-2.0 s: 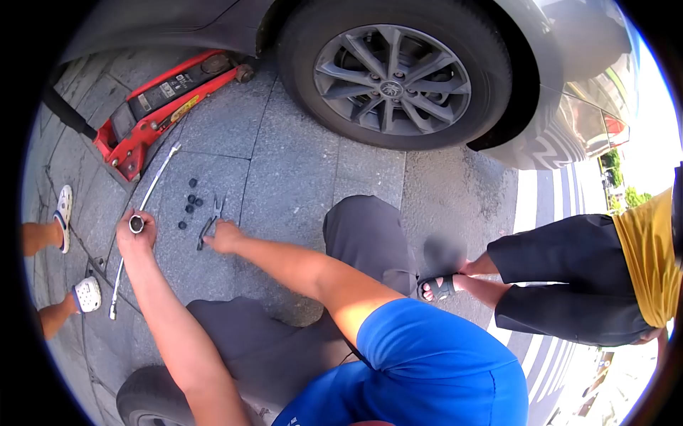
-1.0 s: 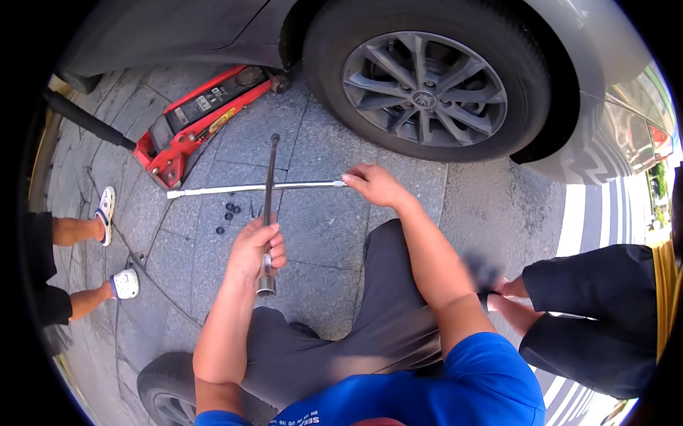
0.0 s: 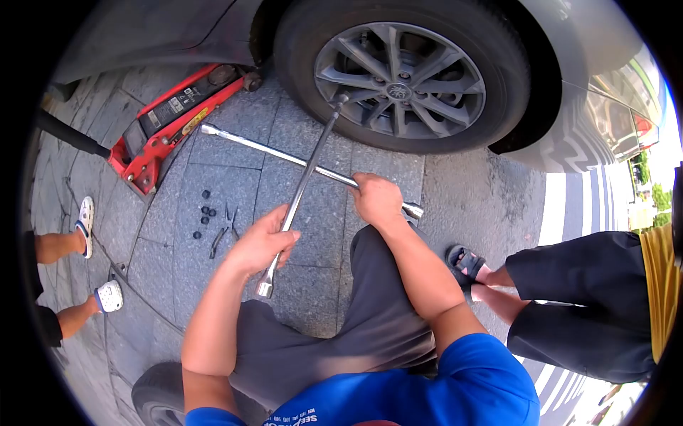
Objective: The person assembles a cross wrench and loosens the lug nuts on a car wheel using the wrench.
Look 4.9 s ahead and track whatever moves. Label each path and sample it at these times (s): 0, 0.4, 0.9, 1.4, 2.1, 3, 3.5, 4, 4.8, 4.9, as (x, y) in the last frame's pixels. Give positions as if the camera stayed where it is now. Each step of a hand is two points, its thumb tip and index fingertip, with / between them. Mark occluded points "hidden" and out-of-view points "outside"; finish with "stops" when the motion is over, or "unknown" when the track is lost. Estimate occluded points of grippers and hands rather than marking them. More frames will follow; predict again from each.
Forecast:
chrome cross lug wrench: (311, 166) (309, 174) (284, 172) (261, 190) (258, 171) (347, 178) (345, 177) (330, 180) (284, 172) (282, 173)
left hand: (299, 233)/(301, 211) (301, 230)/(303, 221) (262, 196)/(242, 180) (258, 181)/(267, 197) (258, 184)/(260, 189) (348, 181)/(349, 194) (346, 179)/(349, 194) (332, 180)/(336, 194) (286, 172)/(294, 185) (285, 173)/(293, 186)
right hand: (352, 189)/(358, 185) (346, 195)/(355, 191) (320, 196)/(327, 193) (312, 195)/(319, 181) (307, 219)/(316, 216) (400, 208)/(412, 206) (395, 205)/(409, 206) (388, 197)/(399, 189) (383, 182)/(382, 184) (365, 189)/(364, 193)

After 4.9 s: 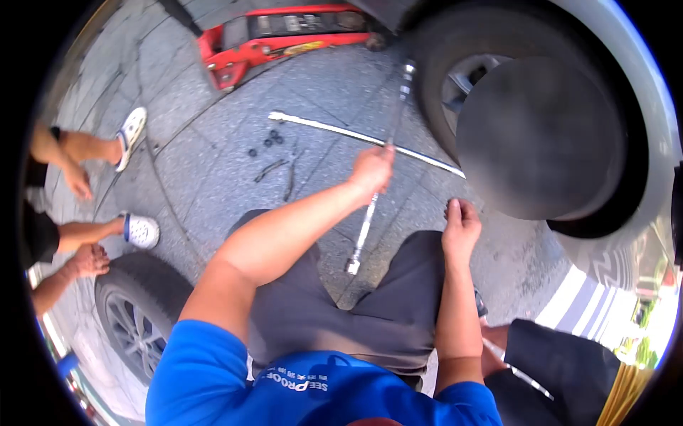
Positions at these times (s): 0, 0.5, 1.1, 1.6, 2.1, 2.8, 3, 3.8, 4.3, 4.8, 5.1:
chrome cross lug wrench: (388, 145) (387, 146) (431, 163) (444, 165) (443, 171) (446, 168) (444, 170) (446, 169) (449, 167) (451, 168) (454, 160)
left hand: (393, 147)/(392, 162) (391, 140)/(377, 139) (425, 172)/(413, 178) (443, 179)/(433, 182) (444, 177)/(435, 178) (385, 70)/(383, 69) (380, 73)/(377, 76) (370, 73)/(369, 80) (369, 69)/(369, 76) (373, 96)/(365, 99) (437, 161)/(430, 172)
right hand: (453, 202)/(448, 203) (393, 223)/(395, 231) (464, 235)/(469, 235) (464, 217)/(465, 215) (474, 219)/(475, 212) (473, 221)/(466, 211) (469, 222)/(467, 220) (471, 233)/(477, 240) (476, 236)/(482, 244) (507, 231)/(515, 237) (516, 160)/(516, 164)

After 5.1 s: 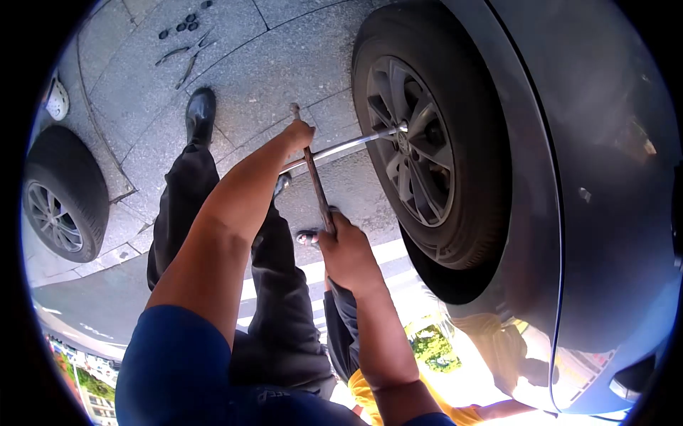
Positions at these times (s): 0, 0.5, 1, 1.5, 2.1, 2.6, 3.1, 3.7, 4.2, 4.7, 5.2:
chrome cross lug wrench: (309, 158) (301, 186) (305, 192) (315, 183) (324, 189) hidden hidden (304, 199) (321, 195) (326, 196) (323, 189)
left hand: (313, 127)/(305, 129) (304, 185)/(295, 181) (317, 196)/(300, 207) (328, 189)/(313, 192) (350, 164)/(330, 142) unknown
right hand: (322, 231)/(328, 224) (294, 209)/(328, 177) (308, 228)/(318, 218) (313, 198)/(319, 198) (310, 179)/(315, 183) unknown

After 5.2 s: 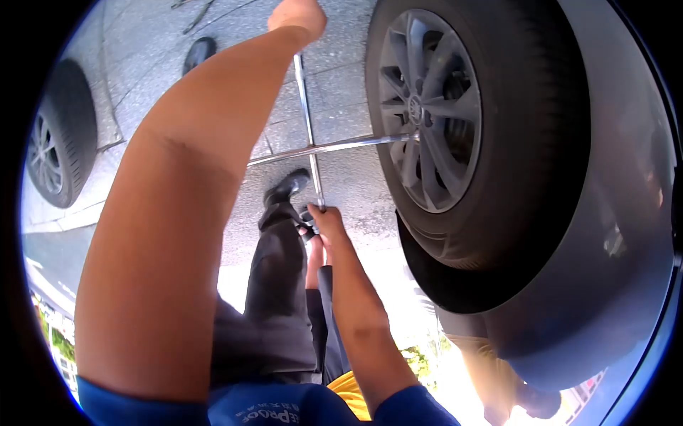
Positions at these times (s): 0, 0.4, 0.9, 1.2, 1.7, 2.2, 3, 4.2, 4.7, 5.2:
chrome cross lug wrench: (313, 149) (312, 141) (284, 129) (293, 116) (304, 115) (304, 107) (304, 89) (310, 128) stops
left hand: (307, 13)/(305, 9) (320, 116)/(301, 135) (287, 118)/(275, 141) (300, 106)/(284, 123) (311, 107)/(292, 120) (312, 53)/(294, 61) (318, 74)/(296, 92) (320, 125)/(301, 135) (307, 31)/(301, 44) (322, 90)/(308, 109)
right hand: (308, 206)/(315, 219) (306, 228)/(316, 212) (317, 225)/(323, 215) (314, 196)/(316, 191) (309, 166)/(312, 164) (303, 159)/(303, 166) (293, 151)/(311, 132) (308, 187)/(310, 195) (304, 191)/(308, 208) (303, 197)/(315, 195)

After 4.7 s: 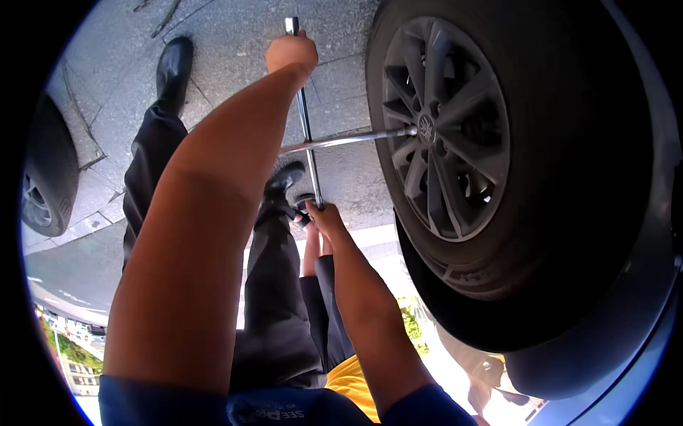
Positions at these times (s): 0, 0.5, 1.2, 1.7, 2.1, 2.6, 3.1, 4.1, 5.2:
chrome cross lug wrench: (308, 145) (310, 149) (274, 157) (294, 158) (284, 153) (269, 163) (276, 169) (238, 154) (257, 182)
left hand: (303, 32)/(295, 47) (319, 91)/(303, 111) (268, 184)/(253, 153) (283, 177)/(271, 138) (280, 179)/(271, 137) (268, 169)/(254, 156) (273, 182)/(258, 168) (242, 166)/(234, 141) (164, 370)/(154, 357)
right hand: (305, 202)/(309, 217) (315, 240)/(323, 230) (276, 52)/(270, 104) (293, 148)/(284, 168) (287, 180)/(280, 188) (296, 275)/(285, 260) (318, 254)/(311, 245) (258, 255)/(261, 230) (278, 230)/(278, 229)

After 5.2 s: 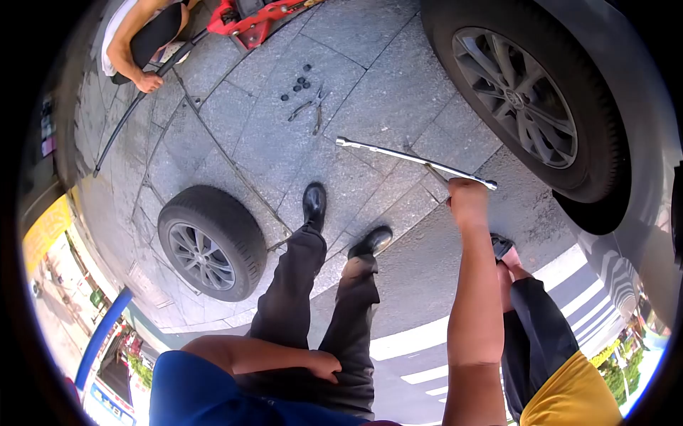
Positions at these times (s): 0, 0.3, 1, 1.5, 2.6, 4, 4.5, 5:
chrome cross lug wrench: (426, 162) (419, 166) (434, 180) (432, 186) (418, 197) (410, 196) (406, 192) (404, 191)
left hand: (338, 385)/(331, 375) (318, 420)/(311, 419) (401, 189)/(398, 174) (420, 190)/(421, 185) (410, 197)/(412, 190) (409, 208)/(413, 189) (408, 205)/(409, 192) (408, 202)/(410, 186)
right hand: (452, 193)/(452, 194) (447, 189)/(443, 198) (491, 203)/(492, 197) (507, 210)/(514, 196) (482, 221)/(483, 209) (466, 223)/(465, 209) (462, 220)/(464, 204) (455, 218)/(455, 202)

